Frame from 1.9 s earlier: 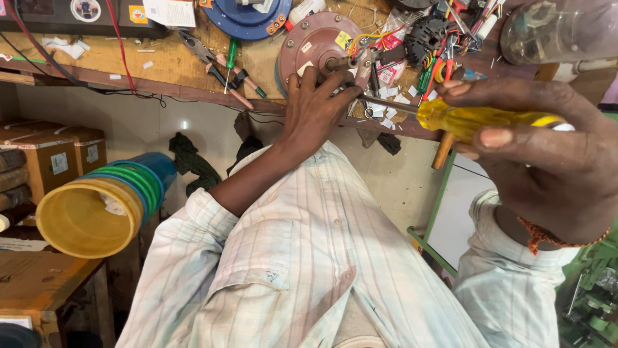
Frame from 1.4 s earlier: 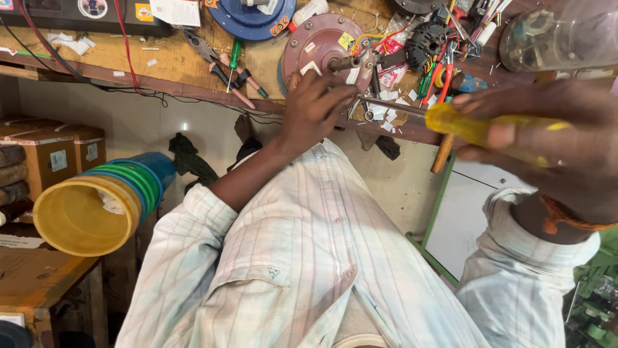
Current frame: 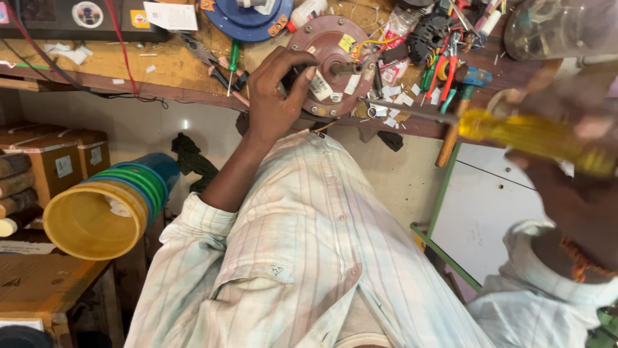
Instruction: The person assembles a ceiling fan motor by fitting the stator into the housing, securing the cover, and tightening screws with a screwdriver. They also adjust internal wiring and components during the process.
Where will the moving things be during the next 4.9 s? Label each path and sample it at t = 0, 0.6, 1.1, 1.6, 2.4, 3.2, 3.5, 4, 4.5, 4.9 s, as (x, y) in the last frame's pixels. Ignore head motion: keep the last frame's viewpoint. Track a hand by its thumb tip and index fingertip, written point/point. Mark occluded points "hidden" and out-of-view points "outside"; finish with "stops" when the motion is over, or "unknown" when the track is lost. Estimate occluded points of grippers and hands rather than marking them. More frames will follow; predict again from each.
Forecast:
yellow-handled screwdriver: (483, 127) (481, 100) (480, 115) (476, 108) (470, 116) (494, 103) (460, 138) (493, 102) (474, 131) (459, 129)
left hand: (313, 68)/(312, 61) (314, 73)/(314, 65) (331, 83)/(333, 52) (345, 81)/(349, 59) (350, 82)/(342, 58) (346, 82)/(345, 58) (345, 82)/(348, 56) (350, 80)/(357, 51) (348, 79)/(347, 56) (349, 81)/(348, 57)
right hand: (494, 140)/(537, 104) (498, 122)/(551, 77) (506, 135)/(555, 98) (480, 123)/(550, 86) (490, 131)/(552, 98) (518, 107)/(551, 83) (484, 154)/(551, 129) (516, 134)/(554, 97) (490, 149)/(545, 120) (466, 141)/(557, 117)

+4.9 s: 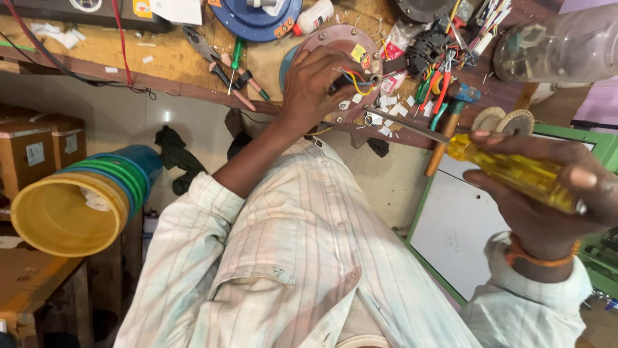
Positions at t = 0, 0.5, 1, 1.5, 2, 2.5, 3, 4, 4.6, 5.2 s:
yellow-handled screwdriver: (468, 150) (499, 116) (569, 73) (507, 38) (510, 47) (514, 38) outside outside outside outside
maroon ceiling fan motor: (336, 72) (335, 74) (337, 76) (335, 75) (337, 79) (340, 77) (336, 78) (335, 78) (339, 69) (343, 62)
left hand: (358, 92)/(360, 70) (357, 89)/(362, 68) (319, 25)/(315, 14) (346, 34)/(355, 20) (352, 36)/(360, 22) (351, 25)/(348, 20) (348, 37)/(358, 24) (360, 89)/(370, 67) (365, 89)/(374, 57) (370, 90)/(376, 48)
right hand: (472, 161)/(562, 148) (498, 126)/(614, 109) (576, 97)/outside (535, 56)/outside (535, 67)/outside (540, 60)/outside outside outside outside outside

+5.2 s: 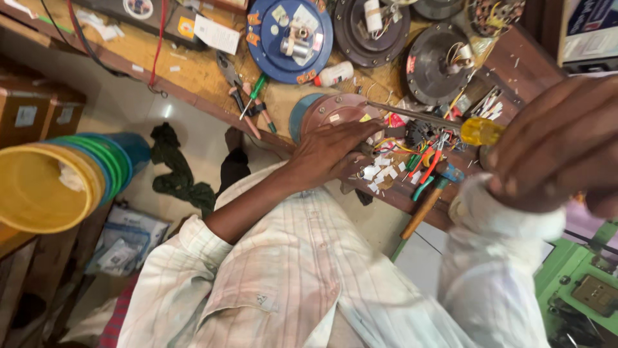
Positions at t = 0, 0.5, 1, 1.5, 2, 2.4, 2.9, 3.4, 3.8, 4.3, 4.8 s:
yellow-handled screwdriver: (478, 131) (506, 111) (498, 103) (480, 112) (481, 118) (479, 128) (487, 125) (482, 115) (466, 109) (516, 181) (485, 204)
left hand: (359, 162)/(372, 131) (366, 153)/(369, 134) (367, 155)/(370, 136) (369, 155)/(371, 134) (372, 156)/(371, 136) (367, 161)/(374, 137) (364, 163)/(373, 136) (360, 157)/(372, 133) (366, 149)/(364, 135) (347, 178)/(350, 164) (349, 180)/(361, 167)
right hand: (558, 203)/(558, 179) (616, 136)/(562, 127) (613, 138)/(555, 122) (603, 124)/(545, 117) (561, 137)/(537, 140) (577, 146)/(544, 140) (604, 170)/(579, 157) outside/(597, 107) (593, 110)/(540, 96) (585, 200)/(561, 197) (581, 242)/(556, 224)

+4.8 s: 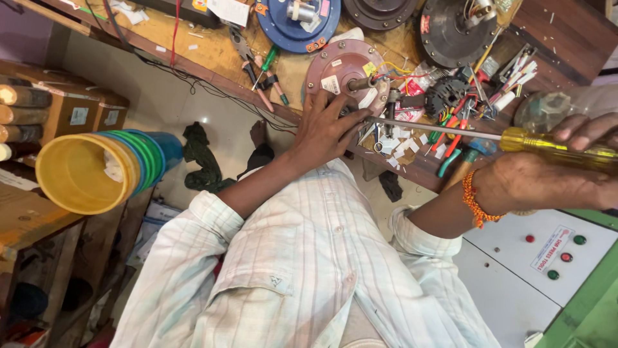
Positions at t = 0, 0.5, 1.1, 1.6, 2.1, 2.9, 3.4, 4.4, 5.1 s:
yellow-handled screwdriver: (515, 140) (490, 152) (497, 162) (465, 152) (448, 132) (468, 149) (445, 157) (440, 142) (462, 138)
left hand: (357, 129)/(369, 112) (361, 134)/(366, 118) (358, 135)/(369, 117) (364, 133)/(364, 120) (348, 118)/(348, 86) (366, 106)/(395, 55) (346, 103)/(373, 62) (342, 101)/(366, 52) (360, 103)/(386, 47)
right hand: outside/(607, 149) outside/(605, 167) outside/(600, 190) (576, 195)/(561, 165) (569, 156)/(562, 122) (566, 198)/(533, 188) (508, 210)/(505, 212) (549, 179)/(513, 152) (602, 203)/(522, 165)

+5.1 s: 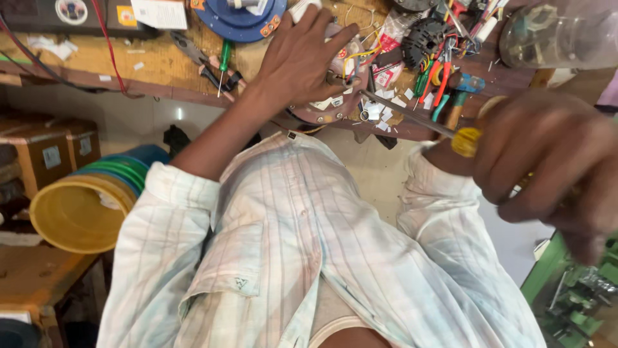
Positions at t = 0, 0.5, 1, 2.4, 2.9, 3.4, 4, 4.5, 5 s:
yellow-handled screwdriver: (467, 142) (494, 121) (459, 120) (466, 99) (457, 117) (463, 124) (489, 121) (524, 122) (511, 127)
left hand: (344, 88)/(359, 24) (345, 91)/(358, 24) (335, 88)/(348, 41) (340, 93)/(365, 35) (340, 90)/(357, 43) (342, 87)/(354, 44) (336, 94)/(343, 57) (341, 86)/(332, 64) (337, 69)/(313, 17)
right hand: outside/(534, 164) outside/(556, 119) (612, 150)/(537, 116) (603, 131)/(547, 128) (539, 157)/(523, 146) (596, 152)/(535, 130) (602, 142)/(580, 115) outside/(582, 134) (599, 147)/(557, 147)

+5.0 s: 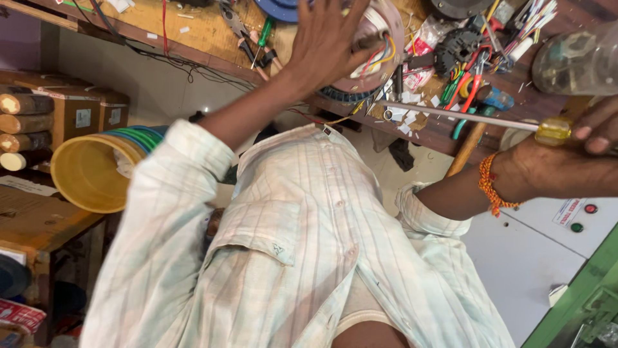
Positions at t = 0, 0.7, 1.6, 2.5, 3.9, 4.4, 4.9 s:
yellow-handled screwdriver: (551, 131) (493, 113) (461, 102) (503, 123) (465, 138) (484, 150) (511, 133)
maroon ceiling fan motor: (353, 46) (357, 40) (356, 42) (376, 42) (370, 55) (365, 72) (361, 62)
left hand: (376, 49)/outside (361, 98)/(368, 79) (364, 97)/(367, 74) (397, 68)/outside (395, 65)/(422, 3) (412, 74)/(413, 58) (402, 68)/(419, 15)
right hand: outside/(602, 156) outside/(606, 122) outside/(556, 90) outside/(613, 208) (592, 185)/(540, 147) outside/(562, 164) outside/(593, 165)

